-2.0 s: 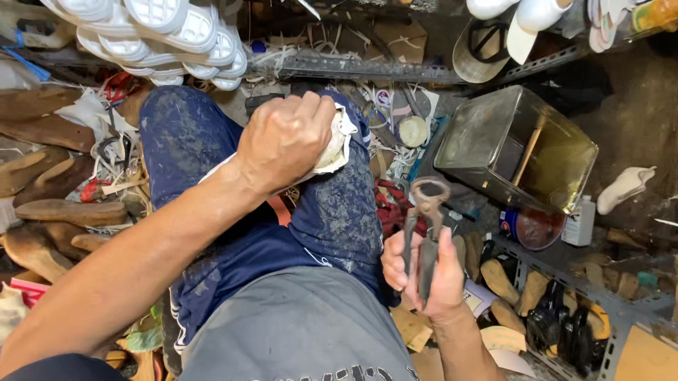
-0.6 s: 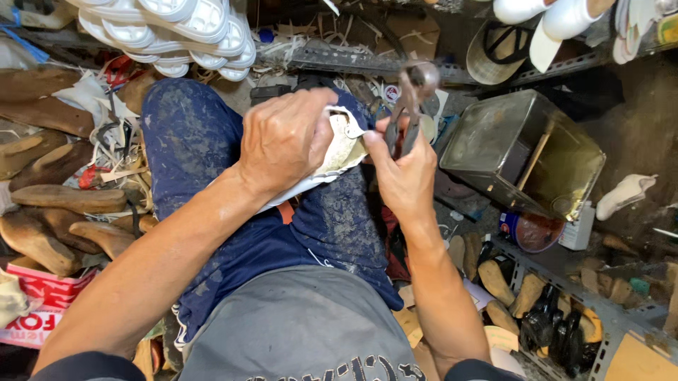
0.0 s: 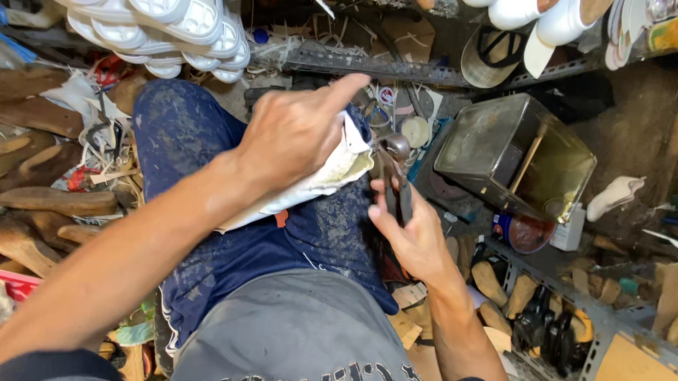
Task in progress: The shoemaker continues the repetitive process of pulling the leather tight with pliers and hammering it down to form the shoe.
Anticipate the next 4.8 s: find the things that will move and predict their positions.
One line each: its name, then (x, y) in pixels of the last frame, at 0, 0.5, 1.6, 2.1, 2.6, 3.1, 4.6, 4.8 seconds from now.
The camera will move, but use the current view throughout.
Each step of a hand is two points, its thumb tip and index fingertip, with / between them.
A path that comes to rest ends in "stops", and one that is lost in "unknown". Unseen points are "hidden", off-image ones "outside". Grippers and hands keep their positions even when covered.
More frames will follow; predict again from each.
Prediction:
white leather shoe on wooden last: (302, 182) (276, 175) (272, 179) (277, 163) (276, 179) (273, 173) (264, 177) (261, 178)
metal lasting pliers: (393, 180) (376, 215) (395, 222) (393, 198) (396, 223) (390, 211) (371, 209) (372, 234)
left hand: (332, 118)/(357, 69) (331, 187)/(336, 145) (331, 187)/(361, 152) (336, 183)/(363, 135) (335, 198)/(368, 164) (337, 191)/(365, 146) (354, 172)/(351, 154) (357, 179)/(346, 155)
right hand: (376, 204)/(375, 186) (385, 236)/(381, 202) (394, 237)/(395, 256) (389, 218)/(380, 224) (404, 250)/(397, 228) (389, 231)/(395, 246) (370, 221)/(375, 231) (397, 252)/(381, 227)

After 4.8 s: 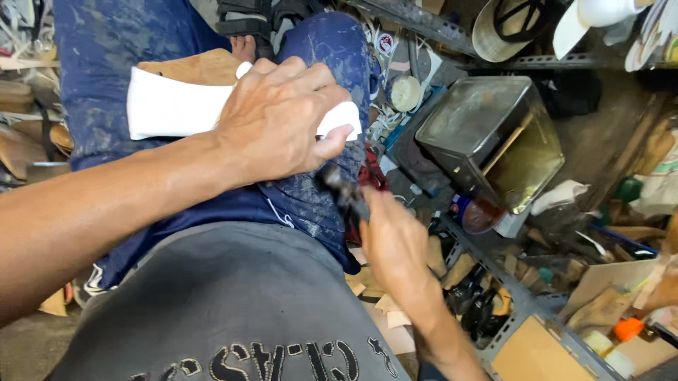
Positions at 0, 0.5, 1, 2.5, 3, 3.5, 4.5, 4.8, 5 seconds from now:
white leather shoe on wooden last: (228, 104) (231, 110) (211, 100) (212, 87) (217, 97) stops
metal lasting pliers: (347, 197) (307, 213) stops
left hand: (346, 131)/(338, 100) (337, 136)/(331, 107) (327, 114)/(325, 82) (329, 105)/(322, 81) (335, 126)/(333, 91) stops
right hand: (368, 221)/(358, 191) (465, 81)/(476, 40) outside (402, 32)/(391, 39) (351, 126)/(344, 134) (350, 123)/(347, 135) (343, 120)/(344, 129) (342, 121)/(343, 130) (346, 125)/(348, 125)

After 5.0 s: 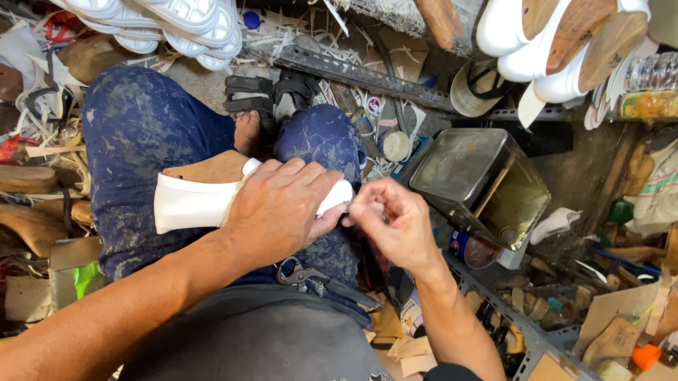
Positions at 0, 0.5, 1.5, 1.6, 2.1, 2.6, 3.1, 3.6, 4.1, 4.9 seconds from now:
wooden-handled cobbler's hammer: (440, 19) (440, 19) (440, 19) (440, 19) (440, 19) (417, 135) (398, 228) (414, 213) (418, 206) (413, 192)
left hand: (341, 211)/(337, 181) (343, 210)/(339, 179) (342, 211)/(337, 183) (343, 211)/(336, 184) (341, 206)/(335, 180) (337, 197)/(332, 175) (337, 204)/(337, 175) stops
right hand: (350, 209)/(352, 209) (360, 205)/(359, 200) (347, 209)/(349, 202) (348, 209)/(350, 201) (345, 198)/(345, 188) unknown

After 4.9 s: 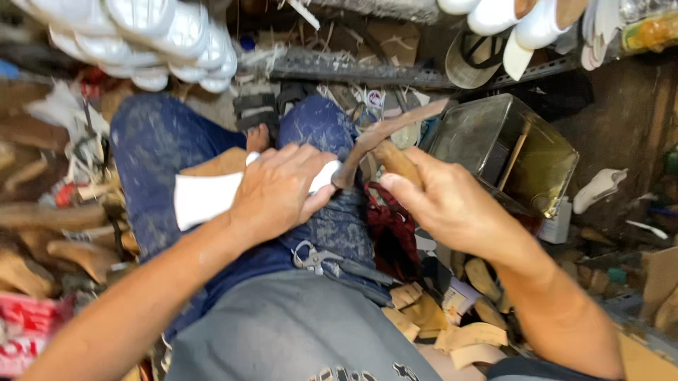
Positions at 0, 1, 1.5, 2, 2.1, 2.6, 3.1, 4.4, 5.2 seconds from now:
white leather shoe on wooden last: (247, 187) (251, 184) (256, 193) (258, 185) (244, 186) (268, 169) (272, 168) (272, 160) (263, 167)
wooden-handled cobbler's hammer: (392, 150) (393, 180) (433, 19) outside (385, 5) stops
left hand: (332, 186)/(330, 162) (328, 181)/(331, 157) (342, 247)/(354, 204) (246, 211)/(248, 151) (215, 212)/(251, 187) (221, 150)/(280, 137) (220, 150)/(282, 133) (216, 139)/(278, 122) (269, 251)/(287, 214)
right hand: (390, 175)/(399, 182) (379, 195)/(386, 199) (416, 46)/(426, 3) outside (363, 16)/outside (331, 135)/(336, 109) (345, 144)/(348, 118) (343, 130)/(345, 108) (355, 263)/(365, 262)

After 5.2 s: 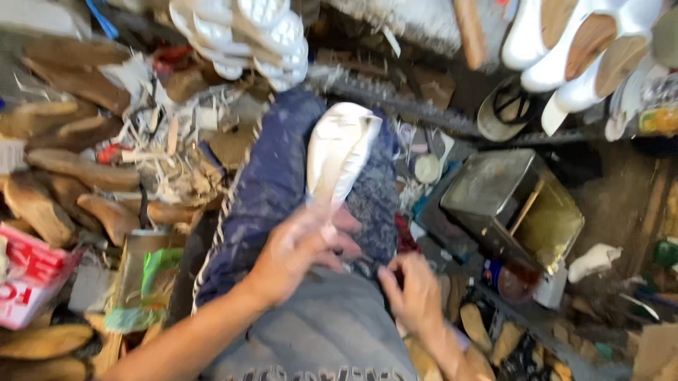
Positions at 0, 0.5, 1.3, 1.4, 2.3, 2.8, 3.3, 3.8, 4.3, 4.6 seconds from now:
white leather shoe on wooden last: (339, 159) (386, 181) (348, 173) (348, 173) (360, 180) (359, 179) (343, 187) (348, 168) (350, 175) (350, 176)
metal lasting pliers: (376, 273) (418, 265) (408, 207) (410, 204) (379, 239) (410, 223) (410, 216) (422, 243) (413, 229) (413, 208)
left hand: (333, 231)/(344, 207) (403, 193)/(407, 152) (373, 183)/(385, 150) (372, 184)/(387, 151) (390, 147)/(383, 146) (370, 200)/(389, 157) (380, 196)/(398, 160) (369, 173)/(382, 141) (384, 180)/(394, 155) (381, 180)/(394, 157)
right hand: (384, 271)/(391, 273) (404, 277)/(391, 284) (417, 230)/(412, 229) (419, 225)/(412, 232) (378, 255)/(371, 253) (421, 252)/(422, 223) (430, 239)/(432, 225) (440, 260)/(413, 259) (410, 246)/(410, 261) (422, 230)/(409, 227)

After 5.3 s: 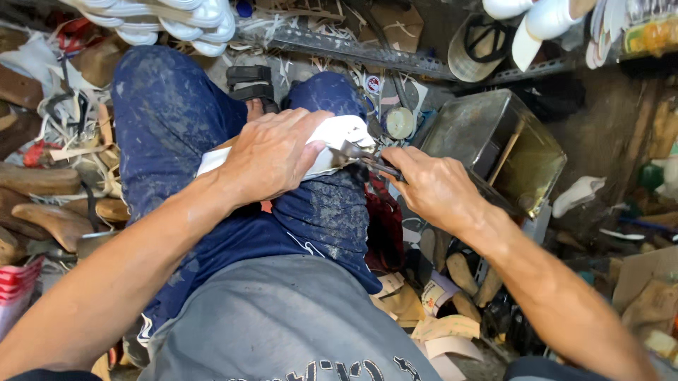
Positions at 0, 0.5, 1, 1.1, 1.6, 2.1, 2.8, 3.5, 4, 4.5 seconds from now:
white leather shoe on wooden last: (286, 150) (278, 159) (283, 161) (280, 161) (277, 166) (259, 167) (248, 166) (250, 164) (251, 164) (265, 151)
metal lasting pliers: (371, 162) (365, 186) (376, 180) (373, 191) (340, 230) (328, 250) stops
wooden-handled cobbler's hammer: outside outside outside outside outside (417, 61) (407, 174) (387, 186) (411, 164) (441, 171)
left hand: (322, 146)/(329, 119) (340, 166)/(335, 142) (334, 164)/(338, 134) (337, 167)/(339, 140) (357, 162)/(343, 147) (344, 160)/(321, 143) (342, 158)/(304, 84) (349, 159)/(296, 75) (343, 156)/(298, 71) (340, 165)/(332, 129)
right hand: (392, 179)/(383, 157) (385, 208)/(384, 190) (387, 198)/(382, 200) (382, 215)/(382, 200) (346, 247)/(348, 239) outside (385, 178)/(383, 147) (377, 183)/(358, 159) (388, 166)/(387, 174) (421, 170)/(392, 189)

